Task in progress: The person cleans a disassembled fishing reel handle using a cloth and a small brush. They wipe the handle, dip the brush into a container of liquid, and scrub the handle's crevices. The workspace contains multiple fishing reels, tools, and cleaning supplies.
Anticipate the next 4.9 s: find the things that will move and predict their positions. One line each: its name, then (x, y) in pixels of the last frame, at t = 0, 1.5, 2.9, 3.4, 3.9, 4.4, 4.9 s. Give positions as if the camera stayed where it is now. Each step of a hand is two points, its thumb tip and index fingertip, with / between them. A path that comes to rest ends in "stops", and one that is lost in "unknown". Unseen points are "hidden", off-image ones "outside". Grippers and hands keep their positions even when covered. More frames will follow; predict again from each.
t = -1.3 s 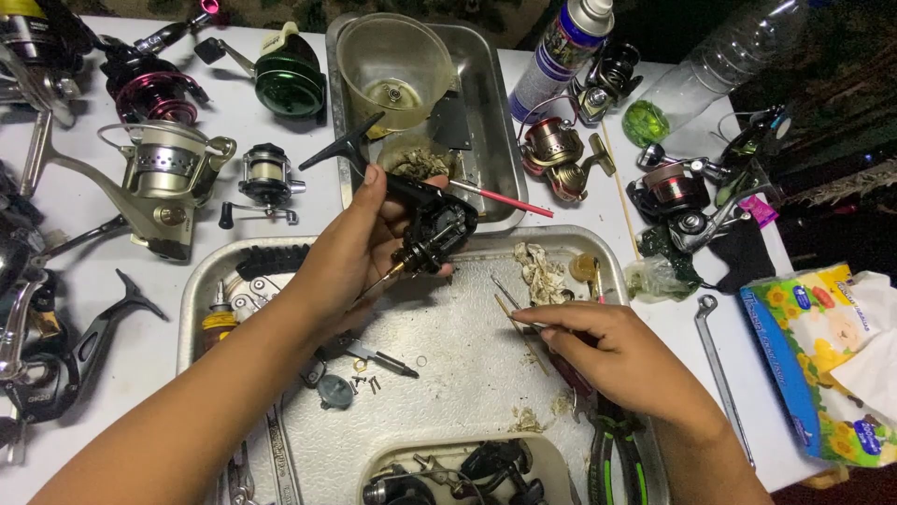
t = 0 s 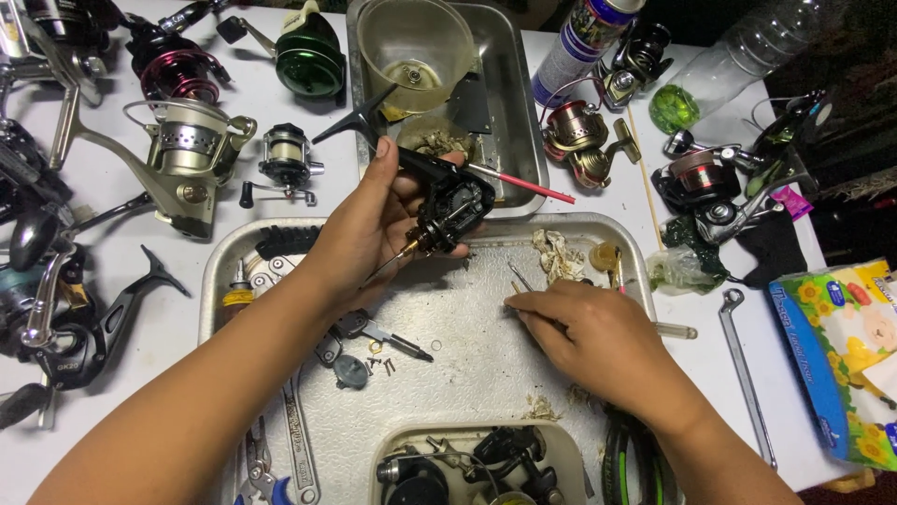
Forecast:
black spinning reel body: (448, 205) (465, 246) (478, 292) (488, 298) (499, 305) stops
crumpled stained tissue: (558, 257) (558, 257) (558, 257) (558, 257) (558, 257) (570, 267) (561, 238)
long red-handled screwdriver: (656, 328) (656, 381) (597, 407) stops
left hand: (392, 145)/(463, 164) (450, 189)/(492, 199) (465, 245)/(455, 267) (553, 297)/(574, 282) (537, 285)/(544, 277) (505, 244)/(508, 241) (524, 259)/(527, 255)
right hand: (529, 317)/(509, 302) (518, 340)/(520, 328) (615, 261)/(604, 258) (569, 297)/(548, 305) (585, 280)/(579, 255) (595, 297)/(591, 290) (581, 271)/(586, 275)

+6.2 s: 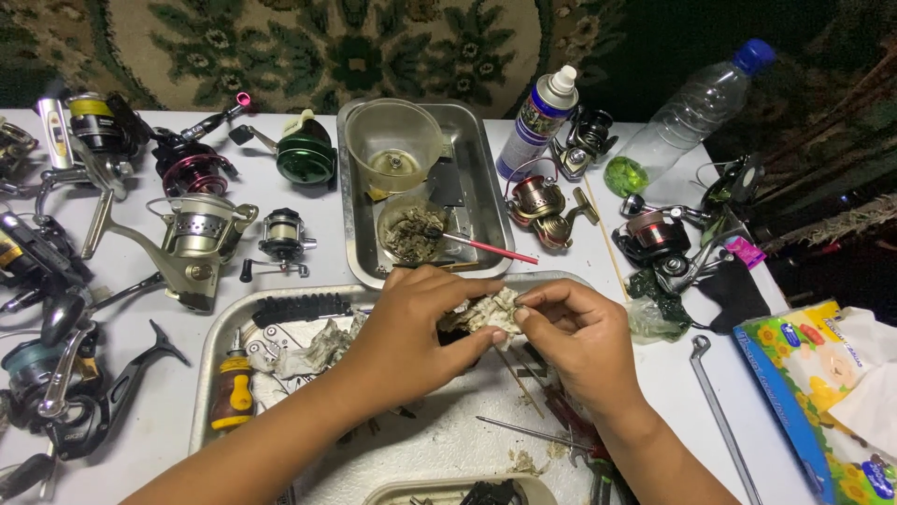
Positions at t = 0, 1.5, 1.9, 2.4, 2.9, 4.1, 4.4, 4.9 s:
crumpled stained tissue: (491, 311) (495, 322) (496, 323) (494, 319) (487, 310) (473, 318) (471, 326) (475, 344)
long red-handled screwdriver: (561, 440) (561, 440) (561, 440) (561, 440) (561, 440) (570, 449) (626, 446) (632, 382)
left hand: (500, 341)/(502, 288) (491, 321)/(487, 313) (493, 321)/(492, 314) (495, 320)/(495, 317) (483, 313)/(485, 302) (462, 300)/(463, 296) (467, 310)/(473, 307) (477, 328)/(483, 323)
right hand: (520, 313)/(521, 307) (504, 321)/(500, 316) (507, 320)/(505, 316) (498, 323)/(488, 317) (538, 340)/(551, 296) (623, 474)/(605, 446) (700, 464)/(680, 439) (722, 421)/(706, 389)

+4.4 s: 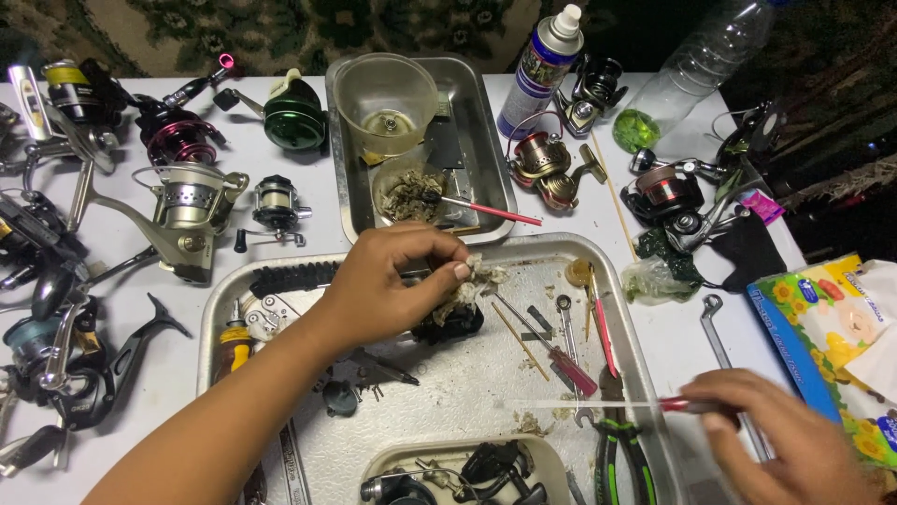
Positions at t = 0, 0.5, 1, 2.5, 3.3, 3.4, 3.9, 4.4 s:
crumpled stained tissue: (465, 285) (473, 302) (472, 306) (479, 303) (485, 298) stops
long red-handled screwdriver: (631, 404) (638, 338) (634, 339) (628, 344) (621, 345) (622, 346) stops
left hand: (464, 271)/(471, 268) (474, 289)/(482, 284) (475, 292)/(482, 288) (479, 303)/(488, 292) stops
right hand: (707, 421)/(686, 397) (731, 376)/(715, 344) (726, 378)/(706, 347) (663, 355)/(678, 343) (650, 362)/(656, 338) (662, 360)/(647, 351) (662, 361)/(657, 340) (660, 364)/(685, 356)

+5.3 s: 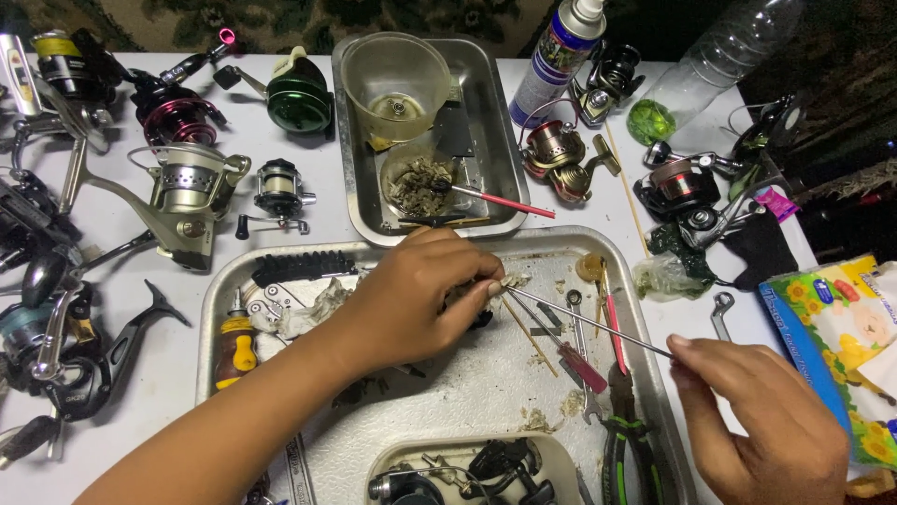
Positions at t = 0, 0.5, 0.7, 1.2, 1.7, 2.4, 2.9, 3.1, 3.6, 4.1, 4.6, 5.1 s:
black spinning reel body: (479, 317) (479, 317) (479, 317) (479, 317) (479, 317) (479, 317) (479, 317) (479, 317) (479, 317) (479, 317) (479, 317) (437, 324)
crumpled stained tissue: (505, 289) (498, 293) (507, 303) (514, 337) (516, 340) (517, 348) (498, 301) (420, 182) (366, 171) (531, 251) (521, 411) (521, 411)
long red-handled screwdriver: (645, 345) (607, 357) (605, 352) hidden hidden hidden hidden hidden hidden hidden hidden hidden
tiny dark screw: hidden hidden hidden hidden (536, 295) hidden hidden hidden (398, 415) stops
left hand: (495, 292)/(506, 277) (497, 281)/(505, 273) (507, 289)/(516, 281) (524, 303)/(530, 303) (531, 300)/(531, 309) (528, 303)/(531, 310) (513, 268)/(516, 268) (410, 164)/(419, 156) (359, 149)/(367, 140) (492, 250)/(511, 223) (408, 243)/(428, 227) (368, 338)/(364, 322)
right hand: (677, 360)/(673, 345) (634, 388)/(624, 363) (621, 372)/(616, 358) (540, 304)/(543, 304) (543, 306)/(544, 300) (543, 309)/(537, 305) (551, 307)/(560, 305) (479, 343)/(488, 338) (410, 386)/(416, 360) (539, 261)/(538, 239) (541, 347)/(519, 315) (440, 261)/(447, 260)

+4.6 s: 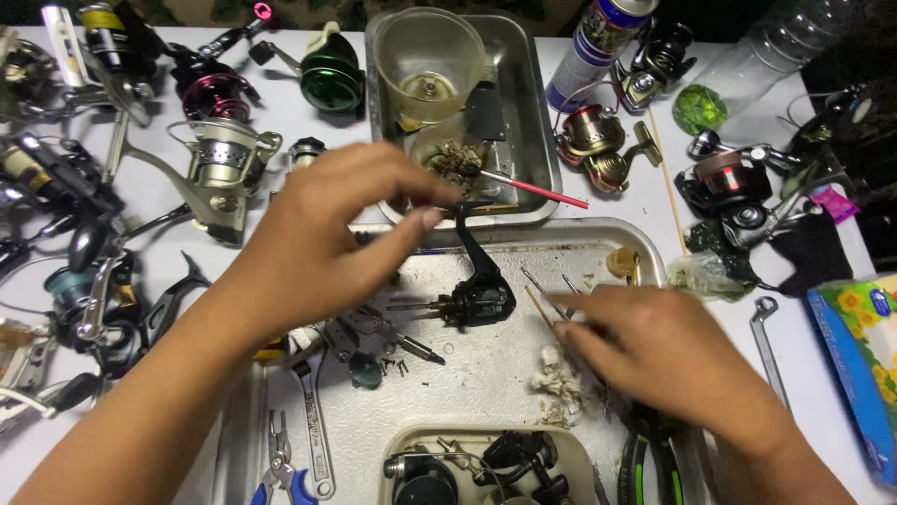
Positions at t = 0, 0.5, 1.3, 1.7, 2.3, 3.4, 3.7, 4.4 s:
left hand: (433, 217)/(454, 203) (389, 312)/(387, 296) (398, 310)/(405, 301) (391, 307)/(406, 301) (388, 304)/(408, 299) (392, 293)/(396, 293) stops
right hand: (562, 332)/(542, 299) (464, 240)/(471, 240) (458, 247)/(458, 242) (462, 242)/(463, 239) (467, 238)/(465, 237) (475, 237)/(471, 231) (474, 236)/(468, 230) (481, 232)/(475, 226)

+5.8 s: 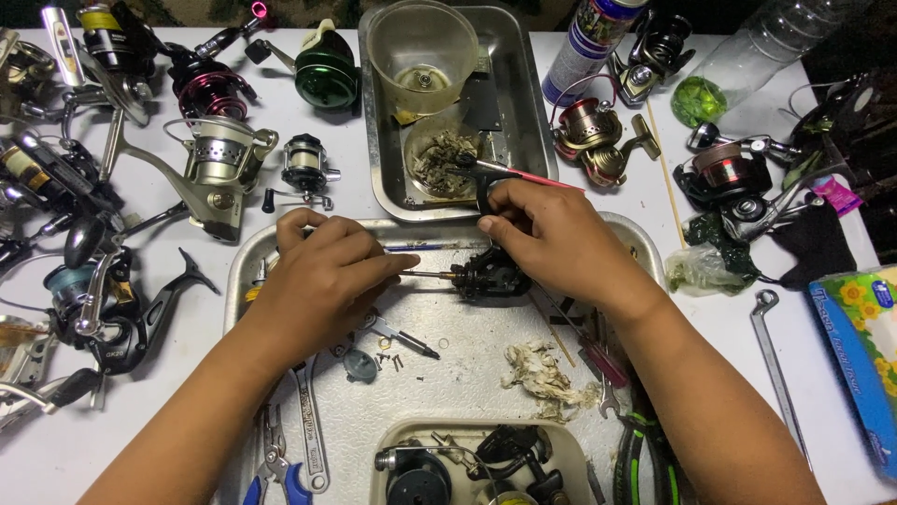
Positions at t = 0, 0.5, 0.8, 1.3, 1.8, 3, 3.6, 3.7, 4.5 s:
black spinning reel body: (492, 272) (496, 268) (519, 253) (565, 264) (531, 282) (503, 264) (500, 271) (500, 270) (478, 281)
thin steel reel shaft: (418, 274) (417, 266) (414, 250) (340, 149) (415, 139) (411, 150) (411, 150) (411, 150) hidden
left hand: (392, 275)/(405, 268) (378, 262)/(387, 254) (342, 252)/(360, 241) (270, 170)/(270, 127) (344, 142)/(359, 111) (429, 240)/(448, 217) (437, 264)/(445, 259) (437, 267)/(445, 257) (445, 206)/(454, 162)
right hand: (493, 218)/(487, 210) (497, 217)/(494, 208) (522, 208)/(515, 202) (573, 208)/(566, 211) (542, 228)/(535, 221) (523, 198)/(522, 201) (512, 209)/(513, 212) (513, 210)/(510, 211) (470, 223)/(465, 217)

